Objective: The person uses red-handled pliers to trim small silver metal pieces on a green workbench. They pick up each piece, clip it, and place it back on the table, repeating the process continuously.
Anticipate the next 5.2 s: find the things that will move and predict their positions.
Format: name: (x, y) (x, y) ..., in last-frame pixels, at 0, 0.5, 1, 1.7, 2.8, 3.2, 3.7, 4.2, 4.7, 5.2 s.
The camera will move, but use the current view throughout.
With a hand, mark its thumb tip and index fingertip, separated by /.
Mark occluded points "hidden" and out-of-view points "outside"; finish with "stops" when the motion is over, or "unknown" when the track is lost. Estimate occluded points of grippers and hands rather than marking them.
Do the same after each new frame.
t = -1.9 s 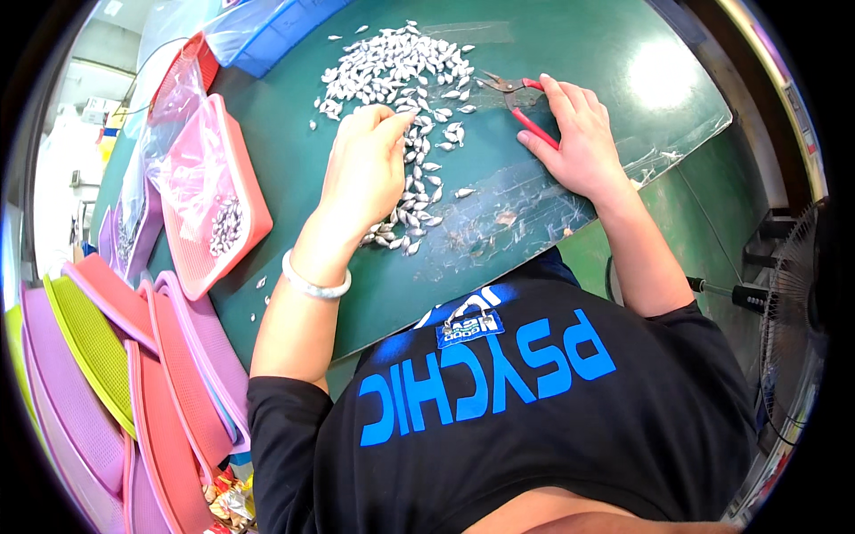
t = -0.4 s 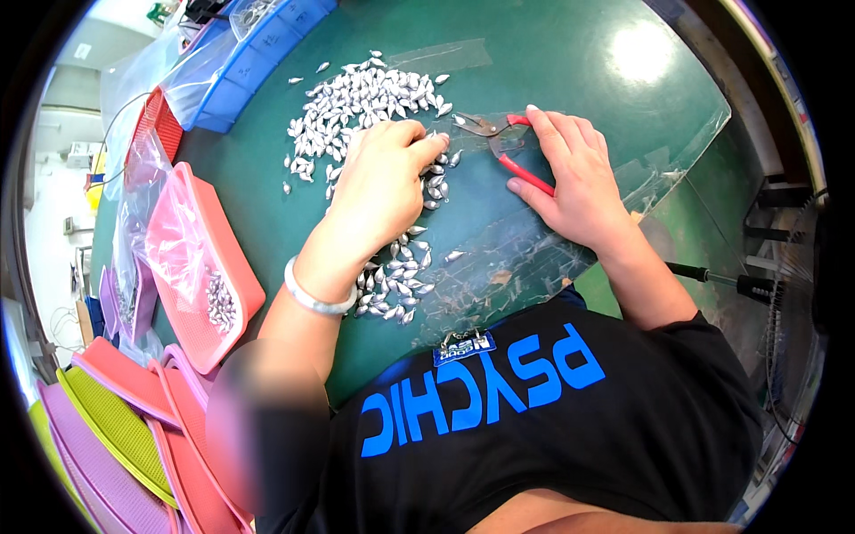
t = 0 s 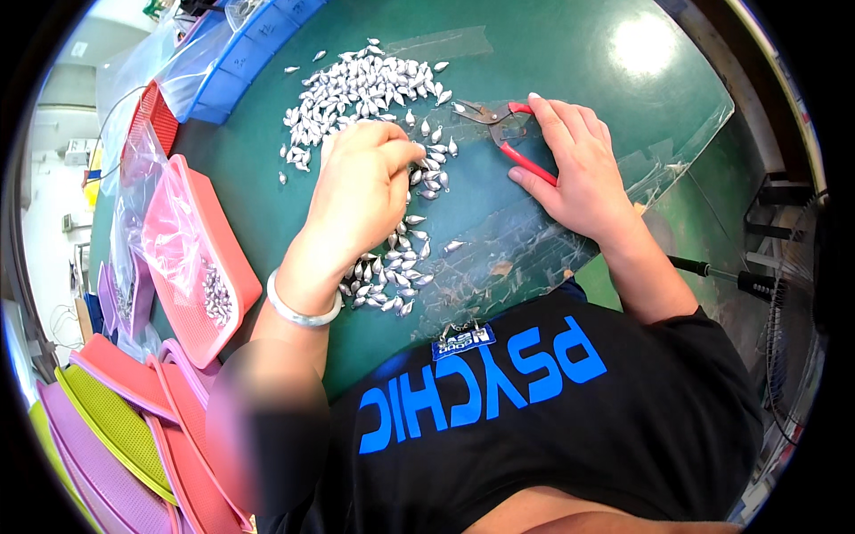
red-handled pliers: (505, 125) (505, 125) (501, 127) (485, 217) (510, 149) (537, 104) stops
small silver metal piece: hidden hidden (418, 136) (402, 197) (387, 192) hidden hidden hidden hidden hidden
left hand: (398, 166)/(421, 156) (432, 136)/(430, 128) (424, 142)/(407, 142) (398, 214)/(401, 188) (376, 208)/(395, 196) (433, 214)/(423, 201) (391, 146)/(398, 128) (419, 128)/(420, 125) outside (402, 108)/(410, 77)
right hand: (521, 170)/(535, 98) (521, 169)/(535, 98) (511, 182)/(522, 113) (496, 263)/(475, 213) (516, 198)/(515, 135) (549, 133)/(573, 80) (537, 130)/(561, 78) stops

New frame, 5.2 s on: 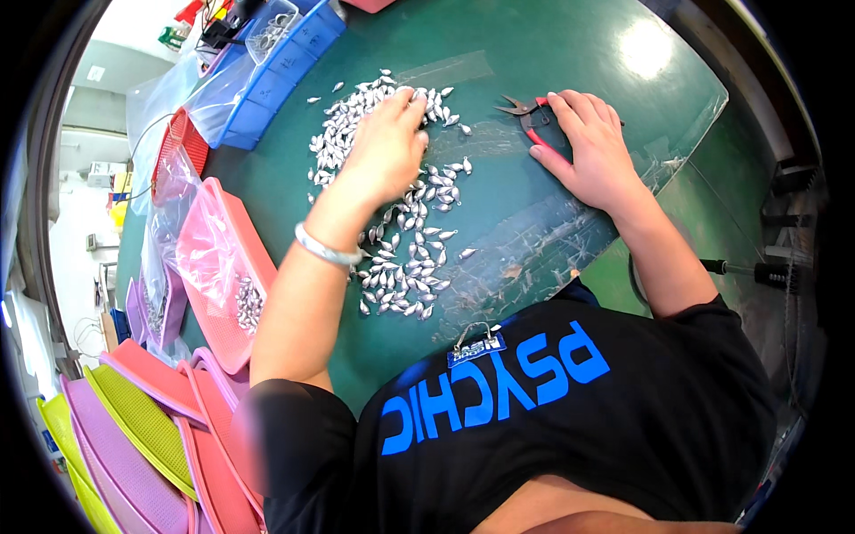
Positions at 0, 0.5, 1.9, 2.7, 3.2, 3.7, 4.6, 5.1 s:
left hand: (417, 131)/(422, 103) (429, 140)/(437, 104) (441, 150)/(457, 126) (435, 96)/(432, 90) (301, 26)/(306, 34) (411, 93)/(415, 68) (423, 123)/(418, 107) (429, 112)/(420, 106)

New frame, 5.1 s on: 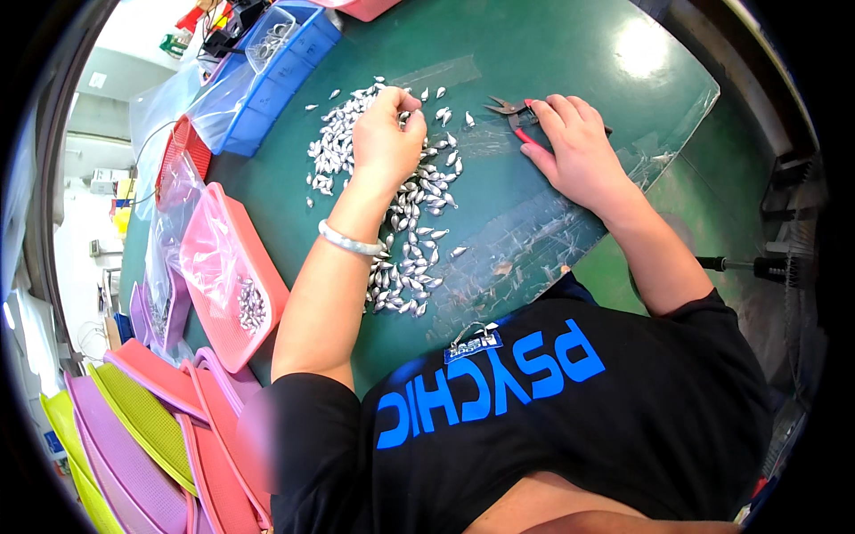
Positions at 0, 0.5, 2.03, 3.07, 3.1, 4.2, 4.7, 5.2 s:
red-handled pliers: (522, 116) (524, 125) (473, 223) (477, 206) (477, 210) (480, 218) (507, 177) (534, 104)
small silver metal piece: (405, 116) (410, 183) (409, 200) (399, 196) (400, 196) (411, 199) hidden hidden
left hand: (421, 116)/(412, 111) (407, 195)/(403, 177) (406, 212)/(422, 199) (391, 206)/(410, 196) (390, 206)/(410, 195) (408, 207)/(422, 205) (441, 214)/(440, 196) (405, 120)/(410, 110)
right hand: (530, 143)/(536, 102) (542, 108)/(523, 119) (484, 275)/(483, 243) (487, 260)/(478, 210) (486, 264)/(477, 215) (489, 252)/(478, 215) (511, 219)/(507, 172) (537, 136)/(546, 83)

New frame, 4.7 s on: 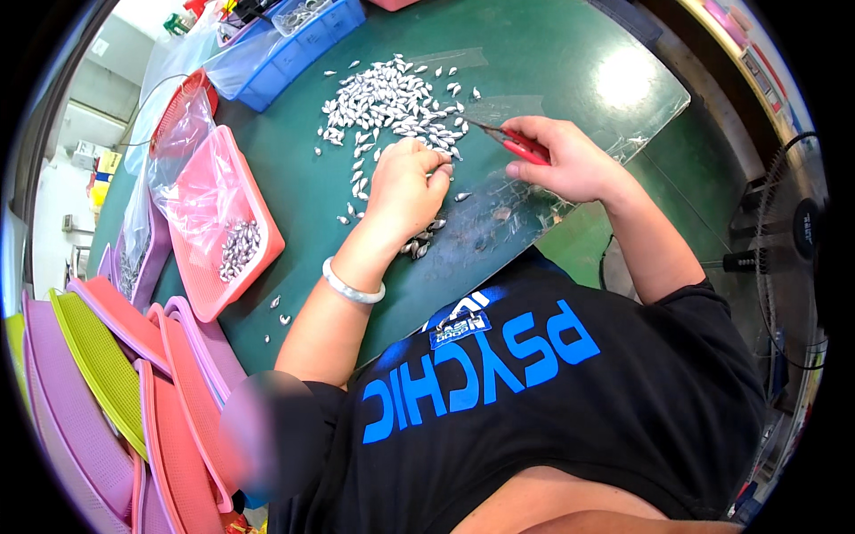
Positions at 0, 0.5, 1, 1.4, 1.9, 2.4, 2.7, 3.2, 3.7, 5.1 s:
red-handled pliers: (508, 139) (529, 93) (529, 93) (513, 95) (514, 102) (492, 125) (495, 113) (495, 94) stops
left hand: (445, 170)/(444, 155) (415, 96)/(420, 88) (423, 94)/(417, 88) (444, 81)/(453, 83) (392, 94)/(399, 87) (413, 97)/(422, 90) (411, 99)/(413, 99) (402, 99)/(410, 99) (399, 72)/(396, 74) (439, 202)/(427, 156)
right hand: (511, 171)/(507, 136) (530, 119)/(541, 77) (530, 119)/(542, 76) (517, 126)/(512, 88) (514, 132)/(513, 99) (503, 164)/(495, 110) (498, 157)/(495, 101) (499, 155)/(497, 101) (501, 160)/(502, 103) (506, 144)/(512, 90)

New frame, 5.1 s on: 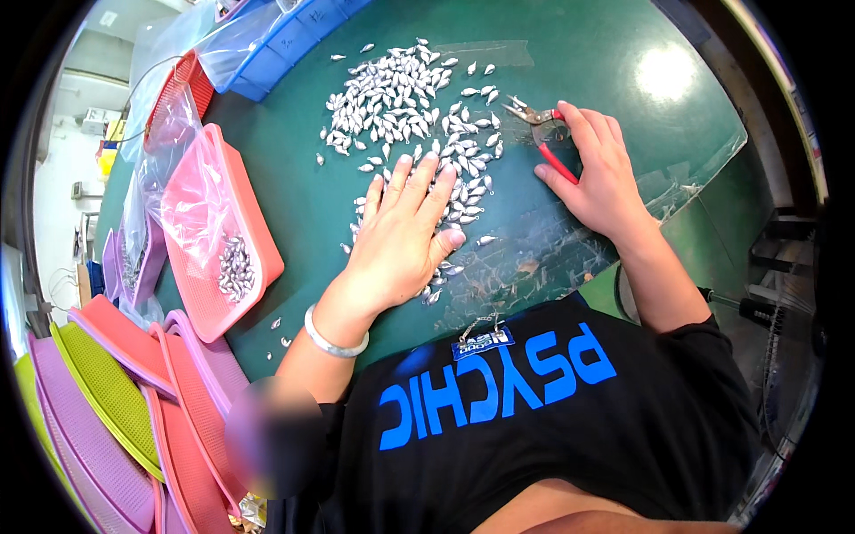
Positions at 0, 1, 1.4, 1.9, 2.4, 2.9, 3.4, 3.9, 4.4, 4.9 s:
red-handled pliers: (545, 127) (545, 127) (545, 127) (545, 127) (545, 127) (545, 127) (551, 162) (528, 235) (517, 242) (511, 243)
small silver metal piece: hidden (416, 121) (441, 127) hidden hidden hidden hidden hidden hidden hidden
small silver metal piece: hidden hidden hidden hidden hidden hidden (452, 132) (446, 171) (447, 169) (438, 169)
left hand: (458, 233)/(449, 174) (418, 125)/(415, 119) (438, 134)/(435, 125) (336, 4)/(340, 8) (407, 60)/(409, 56) (430, 87)/(428, 79) (462, 143)/(429, 107) (458, 188)/(421, 139) (446, 185)/(455, 177) (438, 182)/(442, 190)

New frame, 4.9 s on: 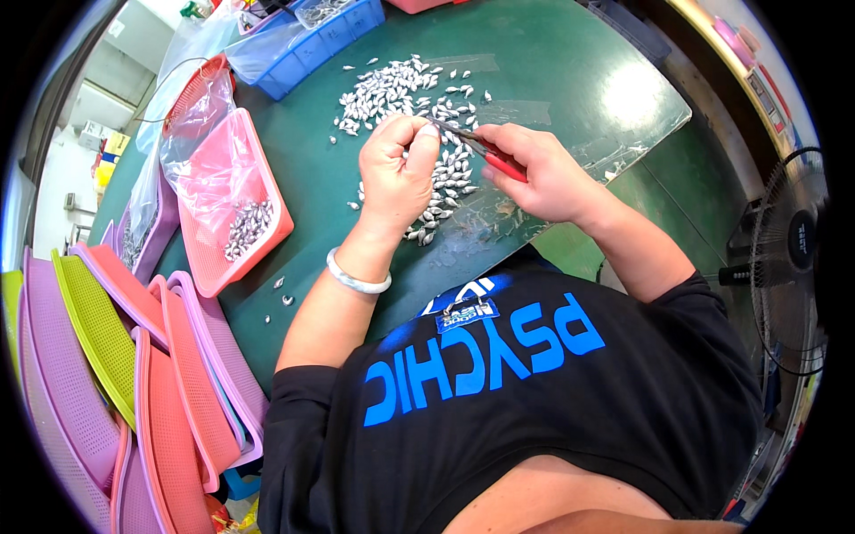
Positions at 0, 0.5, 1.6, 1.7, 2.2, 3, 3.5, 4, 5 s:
red-handled pliers: (486, 151) (486, 136) (482, 152) (479, 150) (488, 87) (494, 81) (491, 81) (516, 77) (513, 82)
left hand: (432, 130)/(435, 139) (424, 120)/(440, 129) (434, 139)/(441, 149) (433, 141)/(441, 151) (413, 128)/(410, 110) (406, 137)/(402, 116) (416, 189)/(419, 153) (429, 210)/(423, 168) (387, 196)/(397, 169)
right hand: (486, 170)/(473, 132) (489, 171)/(478, 144) (488, 176)/(483, 145) (488, 178)/(481, 146) (497, 114)/(496, 76) (501, 109)/(505, 69) (497, 109)/(502, 69) (504, 100)/(525, 62) (450, 205)/(409, 165)

